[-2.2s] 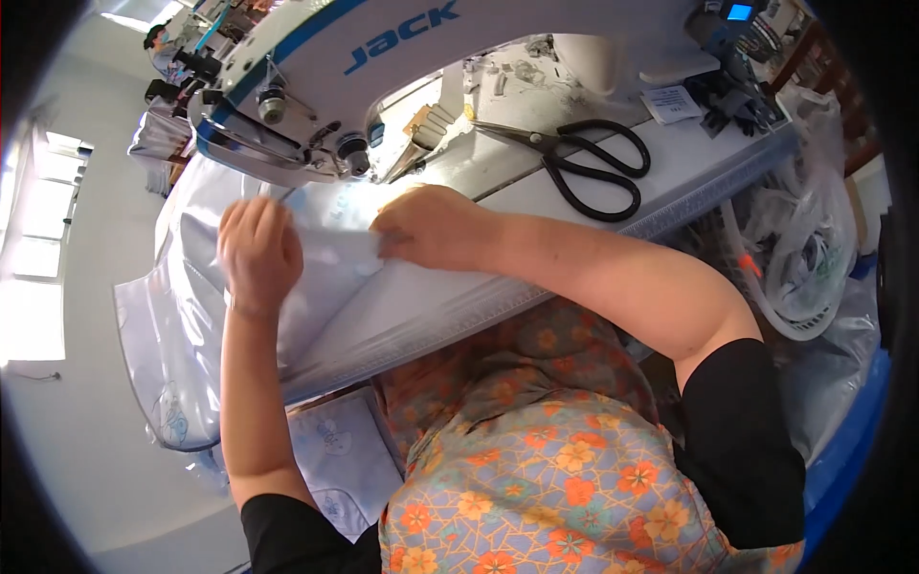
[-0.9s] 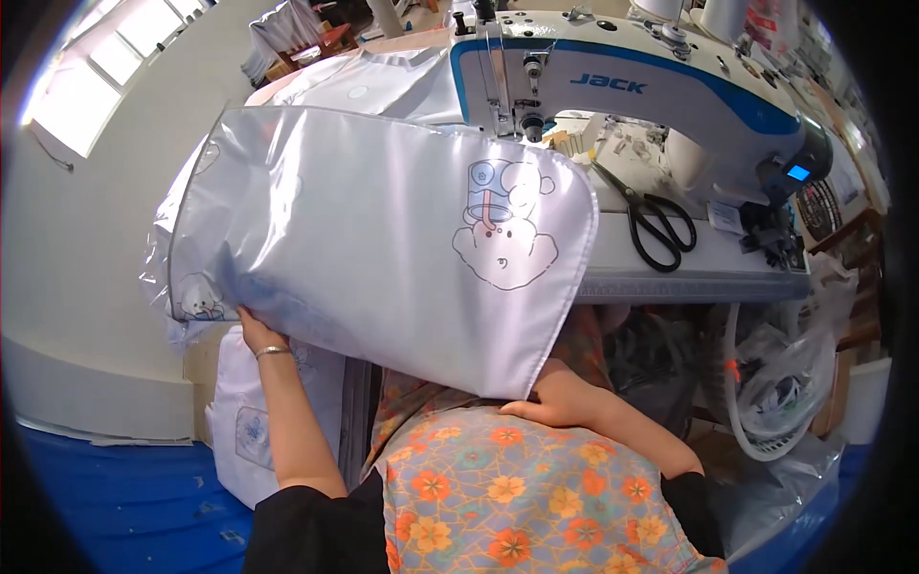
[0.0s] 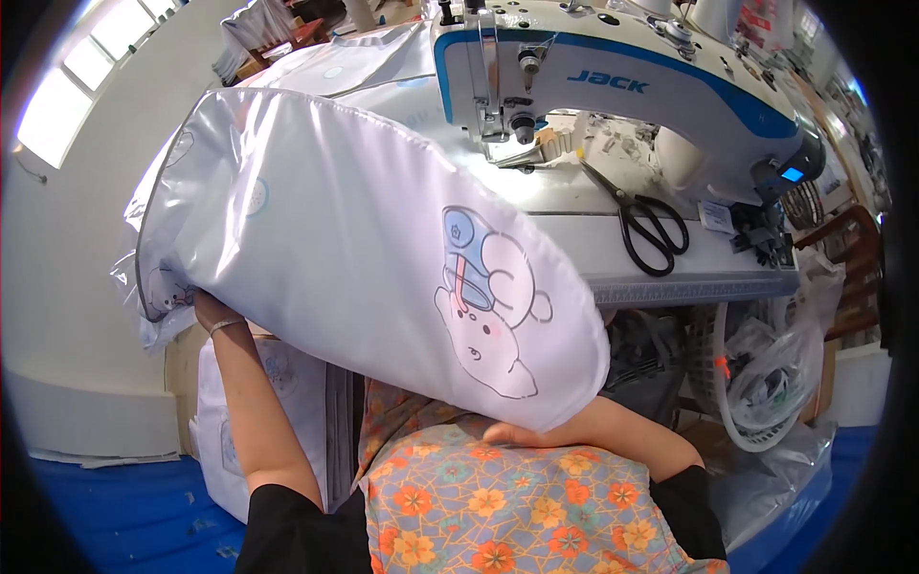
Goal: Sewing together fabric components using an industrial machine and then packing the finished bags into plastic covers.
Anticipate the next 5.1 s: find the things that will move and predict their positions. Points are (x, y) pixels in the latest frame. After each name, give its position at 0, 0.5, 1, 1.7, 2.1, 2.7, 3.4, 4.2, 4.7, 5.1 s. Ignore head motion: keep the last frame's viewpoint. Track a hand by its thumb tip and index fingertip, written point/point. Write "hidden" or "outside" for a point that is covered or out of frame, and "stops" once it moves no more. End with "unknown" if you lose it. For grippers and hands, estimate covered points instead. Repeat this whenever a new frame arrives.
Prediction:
white cartoon-print fabric cover with clear plastic panel: (337, 215) (326, 188) (332, 160) (333, 227) (312, 241) (336, 223) (316, 238) (320, 225) stops
gray strap with black buckle: hidden hidden hidden hidden hidden hidden (742, 332) (485, 206) (510, 234) (512, 226)
left hand: (196, 274)/(206, 257) (200, 217)/(210, 205) (199, 166)/(207, 159) (267, 388)/(272, 386) (431, 306)/(437, 273) (441, 221)/(450, 200) (430, 207)/(443, 193) (480, 203)/(500, 214) (497, 236)/(511, 246) (507, 244)/(512, 245)
right hand: (495, 435)/(475, 408) (498, 385)/(472, 368) (492, 305)/(466, 277) (477, 335)/(456, 311) (480, 317)/(455, 307) (574, 341)/(570, 329) (740, 338)/(742, 343) (504, 261)/(499, 231) (524, 239)/(528, 239) (527, 209)/(531, 207)

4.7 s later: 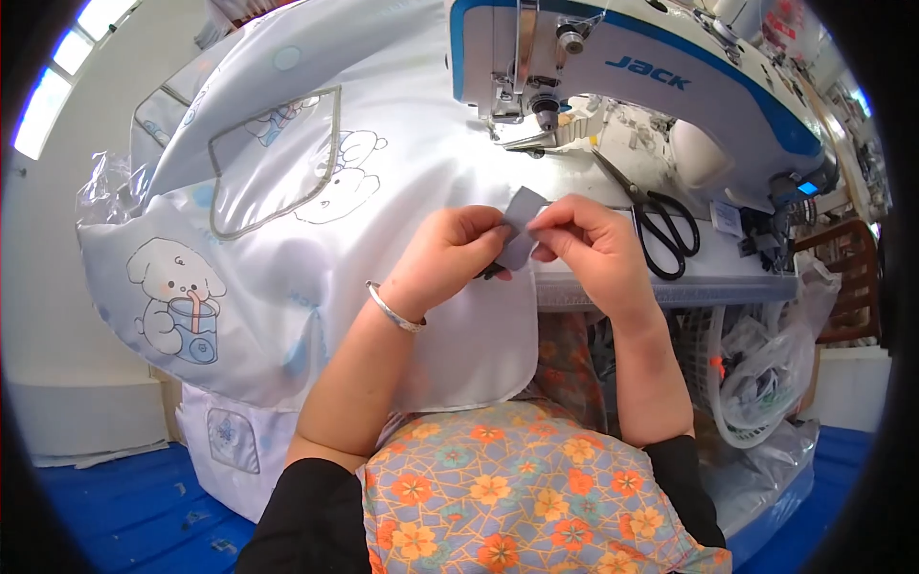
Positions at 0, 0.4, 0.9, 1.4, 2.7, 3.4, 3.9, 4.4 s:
white cartoon-print fabric cover with clear plastic panel: (309, 215) (309, 215) (311, 210) (309, 211) (312, 202) (302, 184) (314, 174) (316, 175)
small white label: hidden hidden hidden hidden hidden (717, 215) (717, 218) (489, 154)
left hand: (505, 231)/(518, 241) (513, 239)/(518, 239) (500, 185)/(495, 169) (496, 192)/(500, 179) (472, 177)/(484, 166) (450, 167)/(477, 154) (457, 158)/(479, 147) (478, 161)/(482, 151)
right hand: (534, 236)/(539, 236) (538, 202)/(542, 200) (504, 158)/(521, 157) (530, 335)/(504, 314) (518, 177)/(502, 159) (718, 219)/(720, 216) (731, 223)/(733, 222) (503, 170)/(508, 166)

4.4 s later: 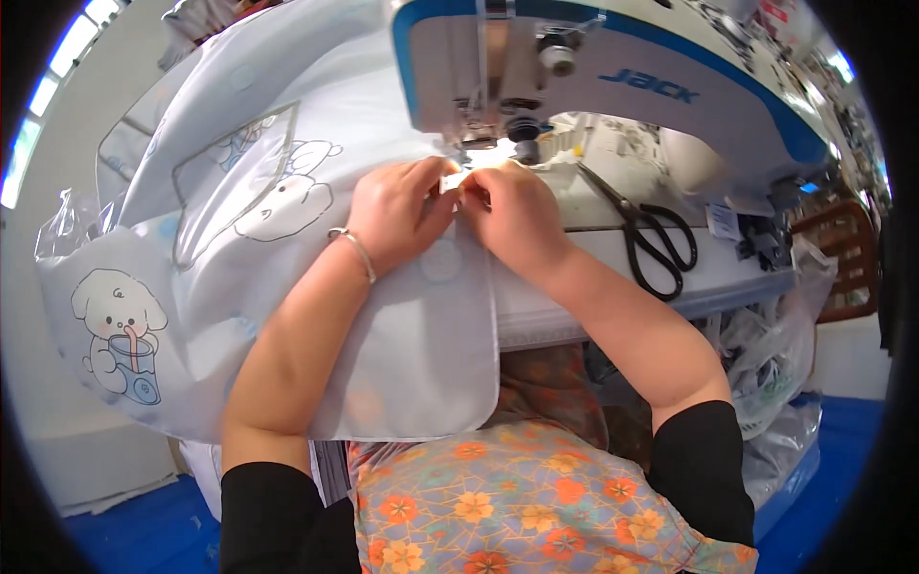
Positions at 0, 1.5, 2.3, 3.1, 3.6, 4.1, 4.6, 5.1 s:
white cartoon-print fabric cover with clear plastic panel: (273, 230) (278, 232) (256, 214) (272, 256) (274, 237) (260, 210) (252, 265) (260, 340)
left hand: (443, 191)/(446, 178) (387, 413)/(387, 341) (267, 325)/(285, 291) (397, 427)/(392, 415) (452, 320)/(447, 317) (218, 387)/(216, 343) (241, 505)/(242, 495) (187, 350)/(144, 290)
right hand: (471, 196)/(476, 190) (491, 227)/(465, 207) (486, 238)/(460, 223) (484, 222)/(459, 196) (488, 240)/(463, 223) (511, 222)/(496, 198) (516, 347)/(501, 298) (465, 469)/(439, 470)

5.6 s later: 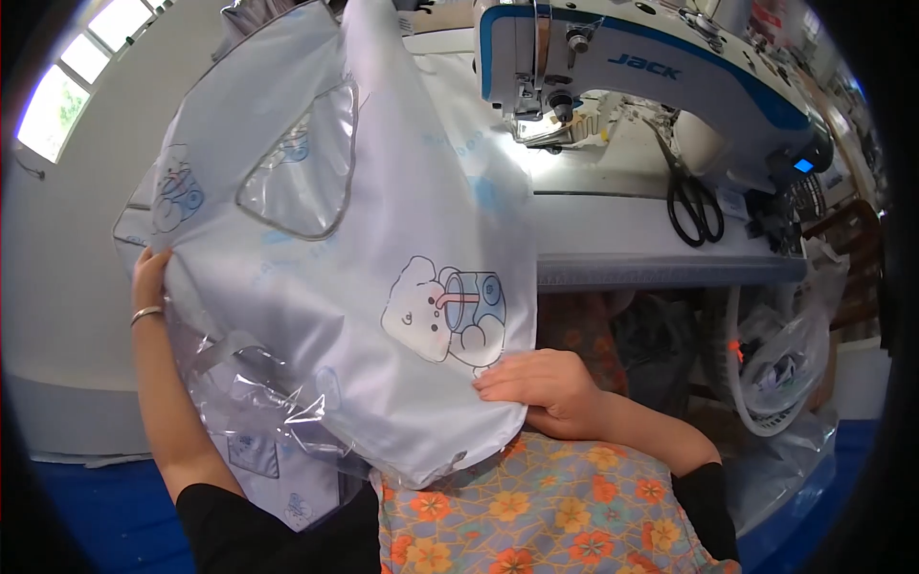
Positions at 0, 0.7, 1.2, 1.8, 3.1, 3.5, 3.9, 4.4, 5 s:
white cartoon-print fabric cover with clear plastic panel: (345, 251) (346, 212) (337, 187) (308, 203) (308, 194) (326, 214) (338, 203) (337, 195) (348, 187)
left hand: (169, 251)/(171, 245) (159, 261)/(163, 252) (154, 241)/(157, 235) (144, 204)/(148, 208) (173, 213)/(172, 203) (141, 244)/(143, 239) (160, 212)/(161, 218) (465, 189)/(475, 167) (505, 191)/(507, 177)
right hand: (507, 404)/(490, 393) (529, 302)/(510, 290) (533, 255)/(511, 240) (496, 235)/(466, 214) (311, 372)/(305, 365) (471, 440)/(473, 435) (437, 394)/(437, 390) (434, 383)/(434, 376) (455, 376)/(457, 371)

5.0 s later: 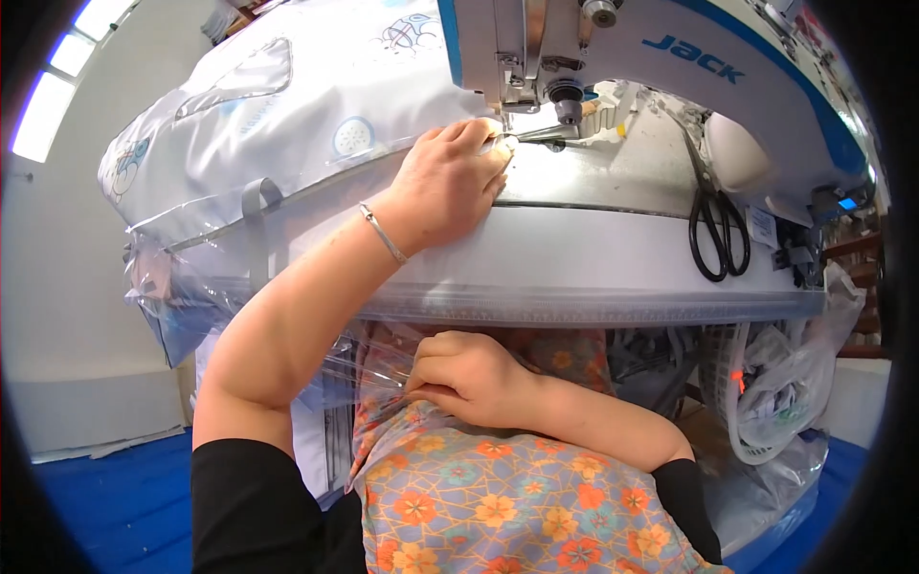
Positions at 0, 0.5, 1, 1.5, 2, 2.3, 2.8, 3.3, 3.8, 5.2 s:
white cartoon-print fabric cover with clear plastic panel: (302, 165) (310, 165) (307, 159) (309, 152) (299, 158) (253, 205) (277, 229) (265, 225) (285, 227) (271, 262)
left hand: (498, 177)/(502, 160) (499, 177)/(510, 155) (496, 179)/(515, 155) (495, 197)/(516, 167) (184, 268)/(158, 243) (204, 355)/(211, 346) (190, 319)/(201, 314) (112, 330)/(116, 320) (103, 353)/(110, 337) (108, 363)/(114, 347)
right hand: (417, 396)/(419, 390) (424, 393)/(428, 386) (458, 389)/(462, 382) (470, 370)/(474, 363) (476, 321)/(474, 314) (498, 278)/(486, 271) (379, 385)/(368, 363) (360, 469)/(338, 457) (514, 410)/(515, 399) (524, 399)/(500, 394)

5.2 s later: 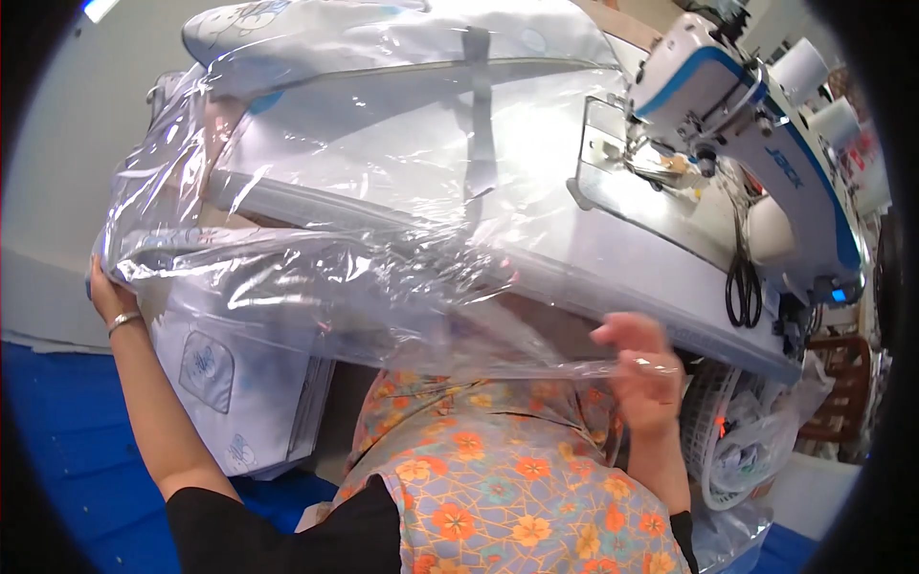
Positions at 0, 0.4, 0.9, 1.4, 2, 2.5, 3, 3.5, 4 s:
white cartoon-print fabric cover with clear plastic panel: (366, 194) (356, 191) (368, 172) (383, 160) (392, 141) (372, 143) (424, 160) (427, 152) (447, 144)
left hand: (97, 252)/(109, 237) (85, 241)/(96, 225) (78, 229)/(91, 216) (92, 225)/(103, 215) (105, 175)/(117, 170) (119, 135)/(130, 134) (359, 108)/(351, 52) (588, 256)/(616, 221) (610, 209)/(627, 187)
right hand: (621, 377)/(617, 366) (551, 405)/(534, 388) (525, 481)/(506, 473) (543, 426)/(531, 425) (543, 373)/(536, 364) (477, 354)/(473, 325) (502, 383)/(479, 353) (493, 366)/(477, 351) (565, 344)/(580, 291)

